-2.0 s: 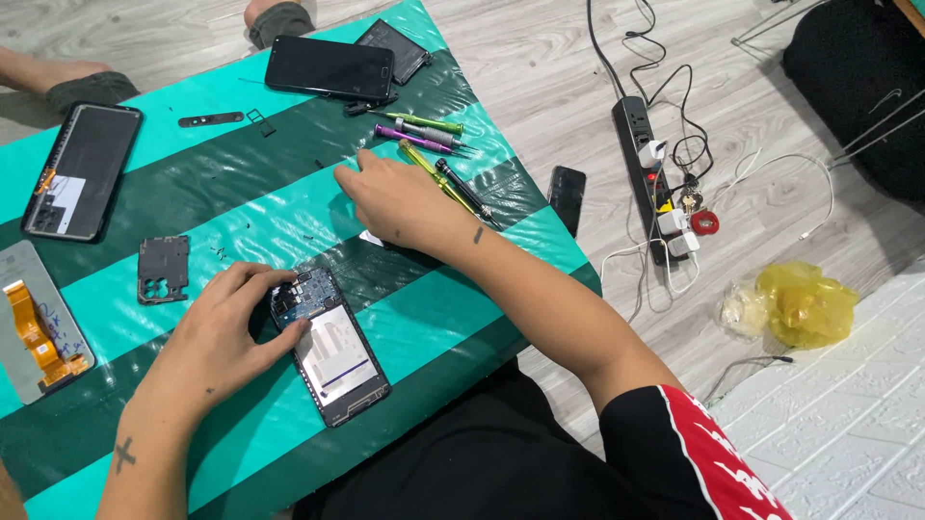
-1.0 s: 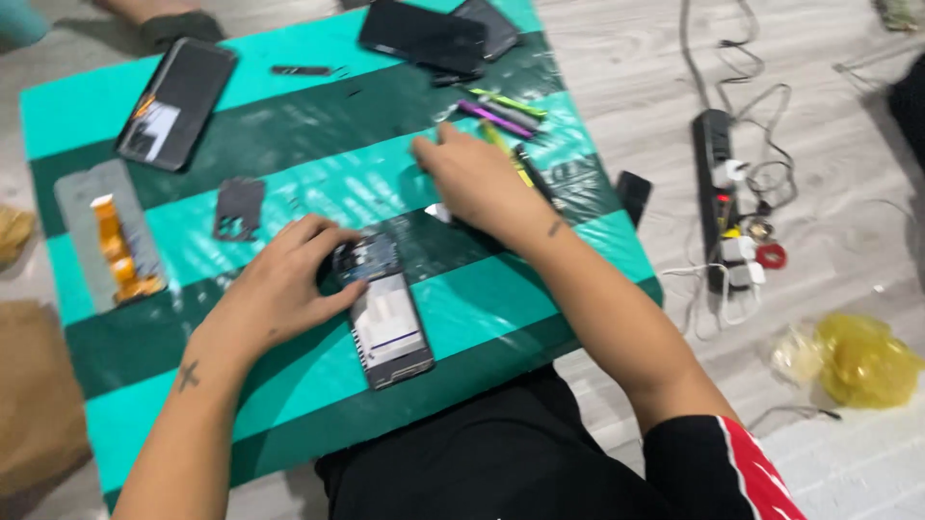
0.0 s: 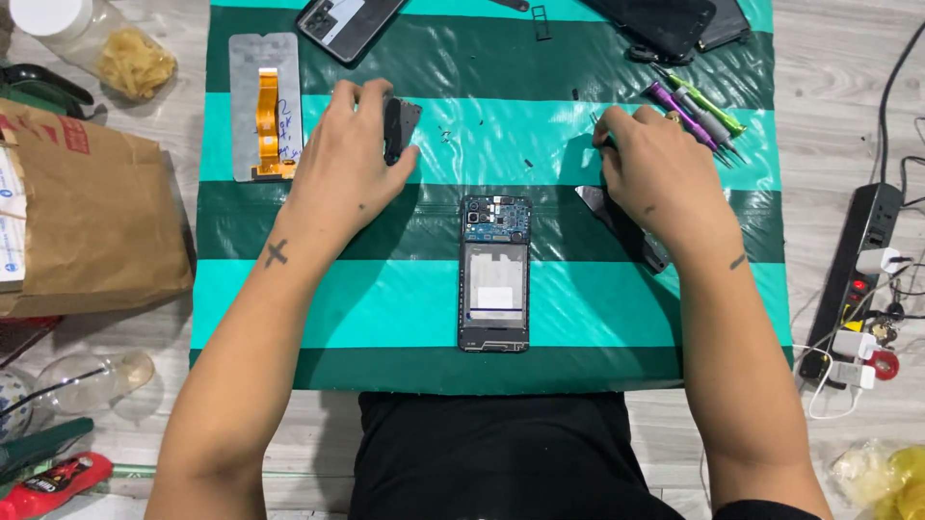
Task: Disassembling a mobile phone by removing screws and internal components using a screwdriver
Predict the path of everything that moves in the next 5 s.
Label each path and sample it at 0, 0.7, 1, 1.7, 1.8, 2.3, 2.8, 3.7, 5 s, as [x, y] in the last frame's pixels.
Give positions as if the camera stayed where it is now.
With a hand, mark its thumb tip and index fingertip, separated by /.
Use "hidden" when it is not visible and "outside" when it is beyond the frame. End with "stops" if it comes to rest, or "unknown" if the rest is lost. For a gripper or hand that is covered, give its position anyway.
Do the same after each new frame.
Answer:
blue phone motherboard: [496, 220] [496, 220] [496, 220] [496, 220] [496, 220] [498, 224] [489, 226] [490, 227] [519, 227]
black plastic motherboard cover: [399, 130] [397, 88] [376, 56] [400, 92] [405, 91] [392, 96] stops
black pry tool with blue cap: hidden hidden hidden hidden hidden [605, 163] [656, 90] [555, 215] [632, 175]
left hand: [411, 147]/[387, 91] [406, 115]/[382, 33] [343, 62]/[380, 36] [407, 114]/[390, 78] [417, 112]/[410, 96] [480, 237]/[484, 199] [471, 237]/[472, 206] [463, 230]/[476, 200] [491, 256]/[510, 196]
right hand: [612, 150]/[607, 138] [614, 153]/[607, 138] [614, 152]/[610, 138] [617, 152]/[607, 130] [618, 143]/[608, 128] [575, 150]/[575, 132] [634, 111]/[626, 98] [535, 224]/[541, 224] [608, 185]/[625, 174]

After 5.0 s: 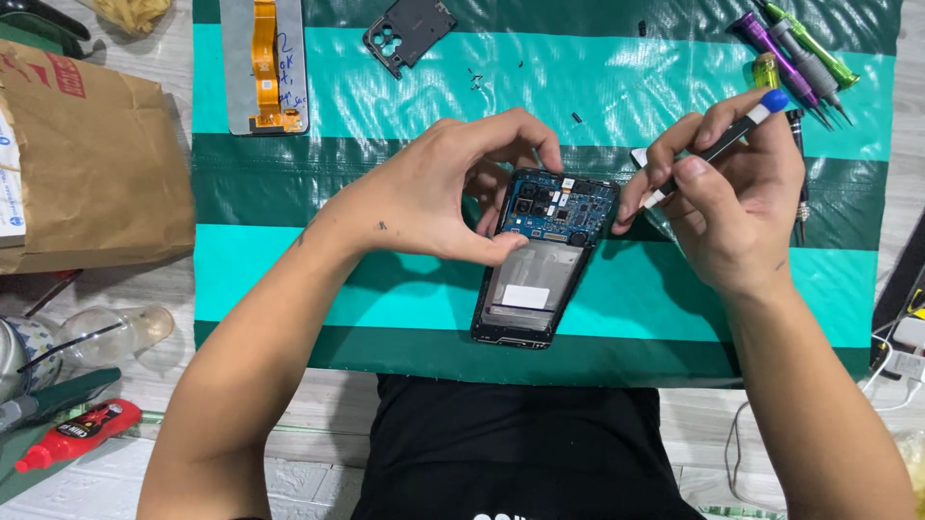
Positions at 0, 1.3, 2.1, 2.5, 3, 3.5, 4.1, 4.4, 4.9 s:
opened phone chassis: [539, 260] [553, 281] [555, 286] [556, 291] [553, 289] [546, 292] stops
blue phone motherboard: [558, 208] [576, 223] [577, 230] [578, 233] [570, 228] [560, 223] [541, 220] [539, 201] [507, 128]
black pry tool with blue cap: [715, 147] [673, 127] [650, 131] [638, 134] [633, 134] [739, 146] [758, 157] [710, 184] [711, 18]
left hand: [522, 245]/[552, 172] [551, 255]/[561, 186] [552, 257]/[569, 194] [551, 264]/[568, 200] [551, 256]/[580, 189] [561, 246]/[577, 206] [546, 242]/[560, 219] [529, 218]/[532, 193] [510, 156]/[502, 110]
right hand: [681, 160]/[704, 144] [646, 128]/[666, 122] [624, 134]/[645, 127] [616, 138]/[632, 128] [604, 143]/[617, 124] [676, 149]/[679, 143] [685, 171]/[686, 153] [665, 211]/[660, 168] [697, 80]/[709, 4]

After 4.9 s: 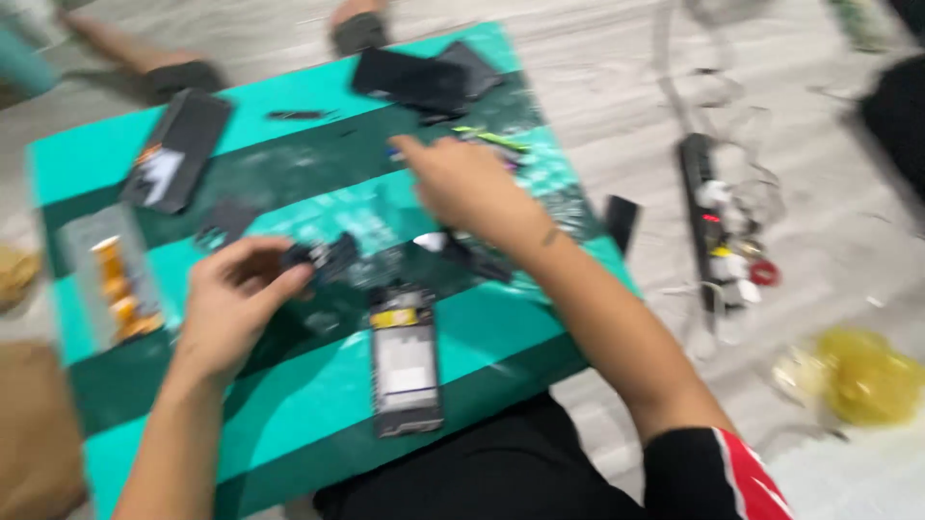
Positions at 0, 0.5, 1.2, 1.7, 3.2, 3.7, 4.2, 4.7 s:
blue phone motherboard: [321, 257] [311, 255] [323, 252] [320, 257] [320, 271] [309, 261] [294, 246] [292, 252]
black pry tool with blue cap: [400, 153] [408, 193] [379, 198] [379, 198] [379, 198] [379, 198] [379, 198] hidden
left hand: [313, 277]/[298, 250] [289, 265]/[282, 240] [291, 267]/[290, 245] [290, 266]/[291, 237] [305, 265]/[307, 241] [320, 269]/[314, 243] [294, 256]/[284, 236] [284, 252]/[283, 235]
right hand: [423, 184]/[403, 144] [409, 199]/[406, 172] [337, 247]/[345, 253] [331, 253]/[338, 255] [320, 253]/[301, 241] [316, 257]/[313, 260] [330, 243]/[321, 243] [334, 206]/[310, 204]

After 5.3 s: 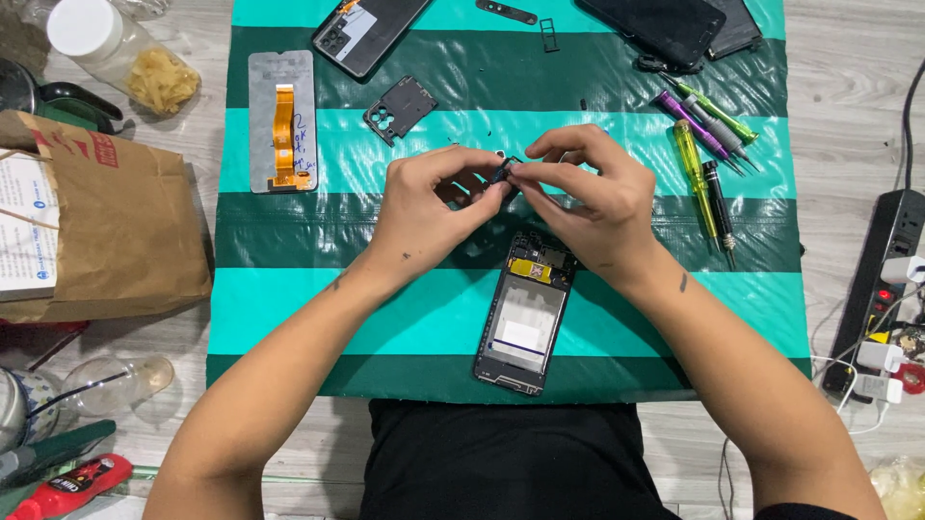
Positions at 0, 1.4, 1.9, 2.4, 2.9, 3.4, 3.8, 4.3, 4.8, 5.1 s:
blue phone motherboard: [497, 176] [492, 171] [499, 168] [522, 182] [534, 168] [520, 175] stops
left hand: [500, 184]/[507, 161] [485, 173]/[491, 157] [495, 169]/[495, 151] [514, 190]/[522, 196] [507, 190]/[503, 138] [508, 199]/[506, 176] [507, 192]/[509, 177] [511, 191]/[509, 182] [507, 189]/[515, 183] [506, 189]/[502, 183]
right hand: [526, 167]/[518, 169] [517, 169]/[523, 161] [550, 134]/[532, 130] [539, 179]/[531, 140] [544, 171]/[561, 131] [533, 180]/[537, 142] [536, 174]/[534, 140] [540, 172]/[539, 142] [536, 174]/[534, 140] [530, 177]/[530, 140]

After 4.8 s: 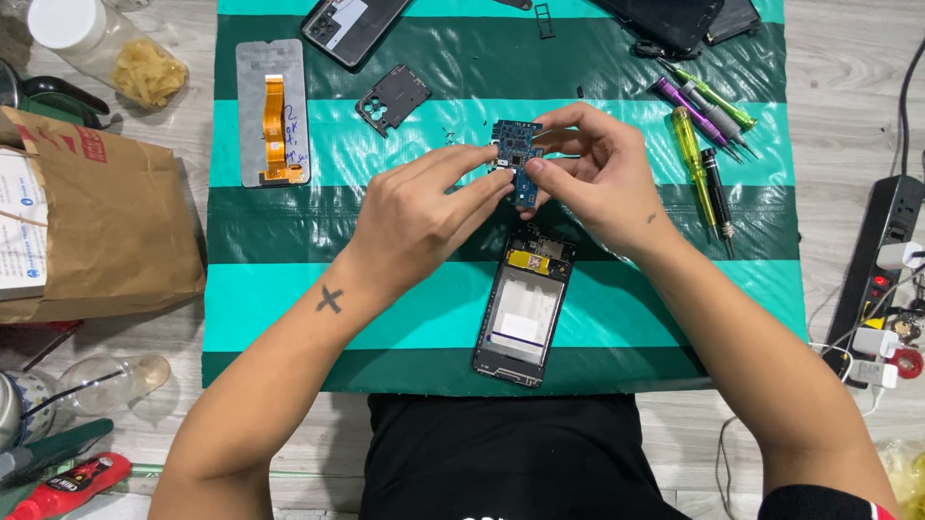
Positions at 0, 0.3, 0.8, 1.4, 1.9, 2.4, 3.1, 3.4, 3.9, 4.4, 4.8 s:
blue phone motherboard: [516, 159] [512, 162] [512, 160] [519, 148] [557, 111] [536, 143] [543, 147] [532, 148] [522, 148] [531, 145] [557, 113]
left hand: [501, 180]/[510, 174] [500, 180]/[496, 174] [499, 175]/[497, 165] [514, 157]/[505, 153] [498, 151]/[499, 122] [522, 163]/[521, 146] [514, 159]/[515, 157] [507, 161]/[511, 153] [504, 163]/[508, 160] [506, 159]/[505, 155] [490, 158]/[497, 140]
right hand: [531, 164]/[528, 129] [525, 168]/[524, 129] [526, 166]/[523, 132] [524, 158]/[537, 144] [568, 106]/[590, 111] [543, 137]/[558, 133] [564, 141]/[566, 138] [541, 143]/[548, 127] [532, 149]/[538, 124] [533, 150]/[546, 136] [570, 108]/[590, 105]

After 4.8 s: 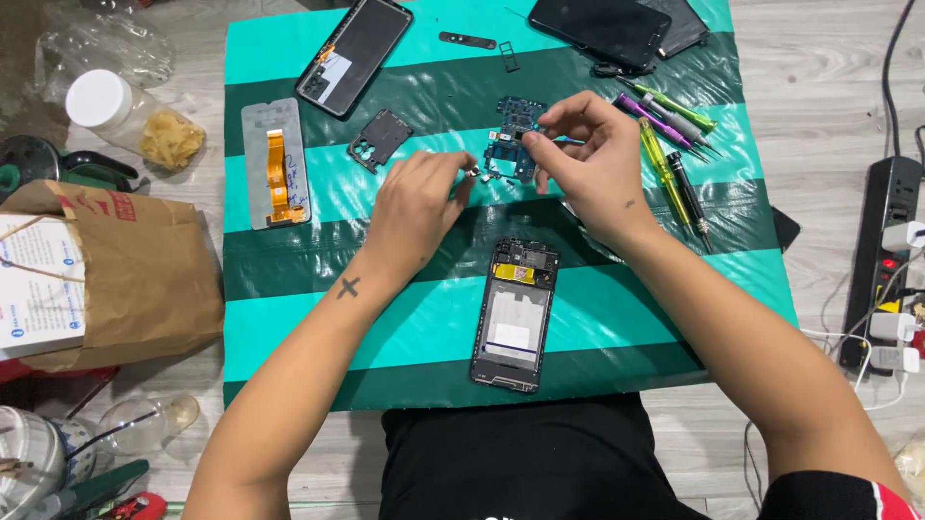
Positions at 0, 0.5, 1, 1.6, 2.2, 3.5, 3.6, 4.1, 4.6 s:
blue phone motherboard: [516, 139] [487, 173] [478, 172] [518, 130] [489, 181] [470, 224] [466, 221] [468, 190] [466, 195]
left hand: [467, 183]/[470, 167] [465, 177]/[470, 167] [461, 180]/[471, 180] [477, 183]/[480, 162] [463, 201]/[474, 172] [429, 193]/[460, 192] [420, 190]/[454, 187] [429, 186]/[450, 181] [442, 211]/[443, 170]
right hand: [526, 133]/[543, 129] [498, 176]/[509, 150] [490, 176]/[493, 171] [533, 129]/[536, 91] [517, 154]/[515, 143] [507, 224]/[519, 212] [502, 221]/[496, 181] [499, 187]/[498, 176] [502, 193]/[490, 224]

